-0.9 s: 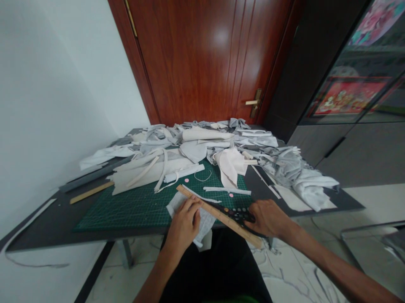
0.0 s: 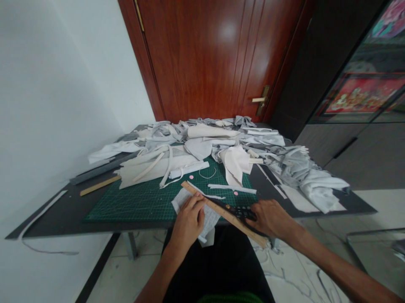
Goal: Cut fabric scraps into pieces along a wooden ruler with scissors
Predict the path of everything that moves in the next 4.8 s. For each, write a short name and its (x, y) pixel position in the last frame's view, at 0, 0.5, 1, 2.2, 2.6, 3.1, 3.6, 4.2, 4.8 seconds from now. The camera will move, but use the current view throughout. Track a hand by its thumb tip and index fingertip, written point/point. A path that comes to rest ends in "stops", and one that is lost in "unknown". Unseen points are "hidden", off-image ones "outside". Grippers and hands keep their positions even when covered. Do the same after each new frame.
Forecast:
large black scissors: (234, 210) (236, 212) (232, 210) (227, 205) (224, 203) (222, 201) (220, 199) (218, 198) (215, 194)
right hand: (246, 217)/(256, 217) (249, 217)/(260, 218) (244, 215)/(254, 216) (238, 211)/(249, 211) (235, 209)/(246, 206) (231, 207)/(242, 202) (229, 205)/(240, 201) (227, 203)/(238, 198) (223, 200)/(234, 194)

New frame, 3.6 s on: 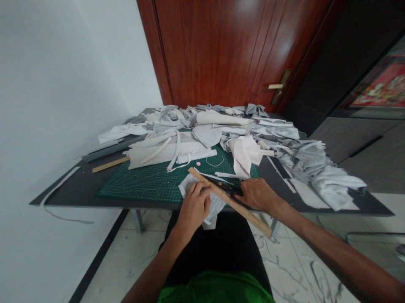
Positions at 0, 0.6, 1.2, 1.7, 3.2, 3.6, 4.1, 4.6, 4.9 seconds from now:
large black scissors: (225, 187) (223, 185) (220, 181) (220, 181) (239, 192) (243, 201) (243, 200) (241, 200) (240, 198)
right hand: (234, 194)/(245, 191) (232, 191)/(243, 188) (228, 188)/(239, 183) (226, 187)/(238, 183) (251, 196)/(263, 200) (255, 209)/(267, 212) (255, 207)/(267, 210) (254, 206)/(265, 207) (252, 205)/(263, 206)

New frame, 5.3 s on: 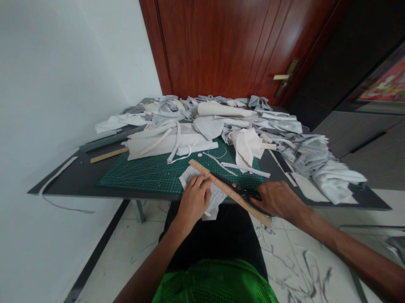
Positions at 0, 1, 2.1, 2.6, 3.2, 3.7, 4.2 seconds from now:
large black scissors: (239, 190) (235, 186) (232, 183) (231, 182) (228, 180) (225, 179) (224, 178)
right hand: (252, 196)/(264, 198) (245, 192)/(258, 191) (241, 189)/(254, 187) (241, 188)/(253, 186) (237, 186)/(249, 183) (234, 185)/(247, 182) (230, 183)/(243, 179)

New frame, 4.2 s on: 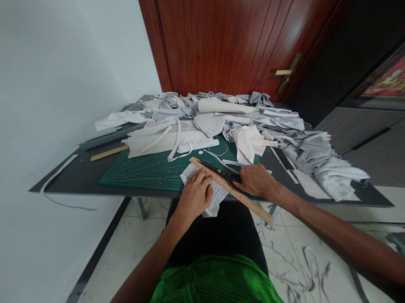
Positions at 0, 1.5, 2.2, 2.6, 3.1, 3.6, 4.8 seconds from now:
large black scissors: (225, 175) (226, 173) (262, 205) (268, 206) (267, 207) (269, 207) (264, 202)
right hand: (231, 181)/(244, 177) (234, 179)/(247, 176) (279, 214)/(284, 211) (285, 216)/(291, 216) (285, 216)/(292, 217) (285, 214)/(294, 215) (279, 210)/(290, 214)

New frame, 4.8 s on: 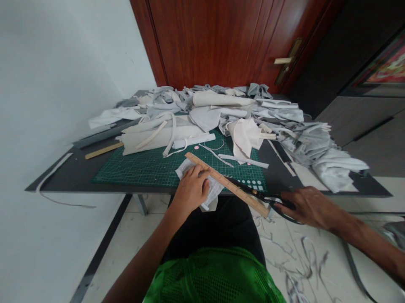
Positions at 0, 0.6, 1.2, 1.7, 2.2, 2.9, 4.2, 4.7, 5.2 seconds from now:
large black scissors: (260, 196) (257, 195) (254, 194) (256, 193) (253, 192) (249, 188) (243, 184) (237, 181) (235, 178)
right hand: (275, 203)/(286, 207) (271, 201)/(283, 207) (268, 201)/(278, 204) (269, 200)/(280, 203) (268, 197)/(279, 200) (262, 194)/(276, 198) (253, 190)/(268, 195) (249, 187)/(265, 191) (245, 183)/(261, 188)

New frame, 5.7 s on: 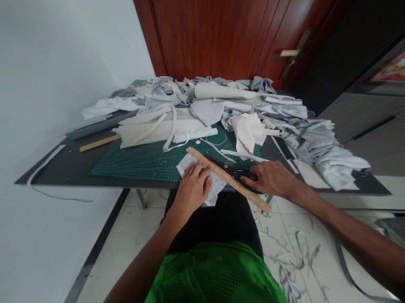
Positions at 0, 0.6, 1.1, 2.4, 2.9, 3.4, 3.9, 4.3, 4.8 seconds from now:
large black scissors: (232, 171) (243, 179) (240, 180) (239, 177) (247, 181) (248, 184) (241, 178) (244, 183) (243, 179)
right hand: (241, 177)/(257, 180) (255, 186)/(272, 191) (250, 186)/(265, 193) (251, 183)/(265, 185) (260, 187)/(275, 192) (261, 191)/(275, 195) (252, 184)/(268, 189) (257, 188)/(272, 192) (255, 185)/(271, 190)

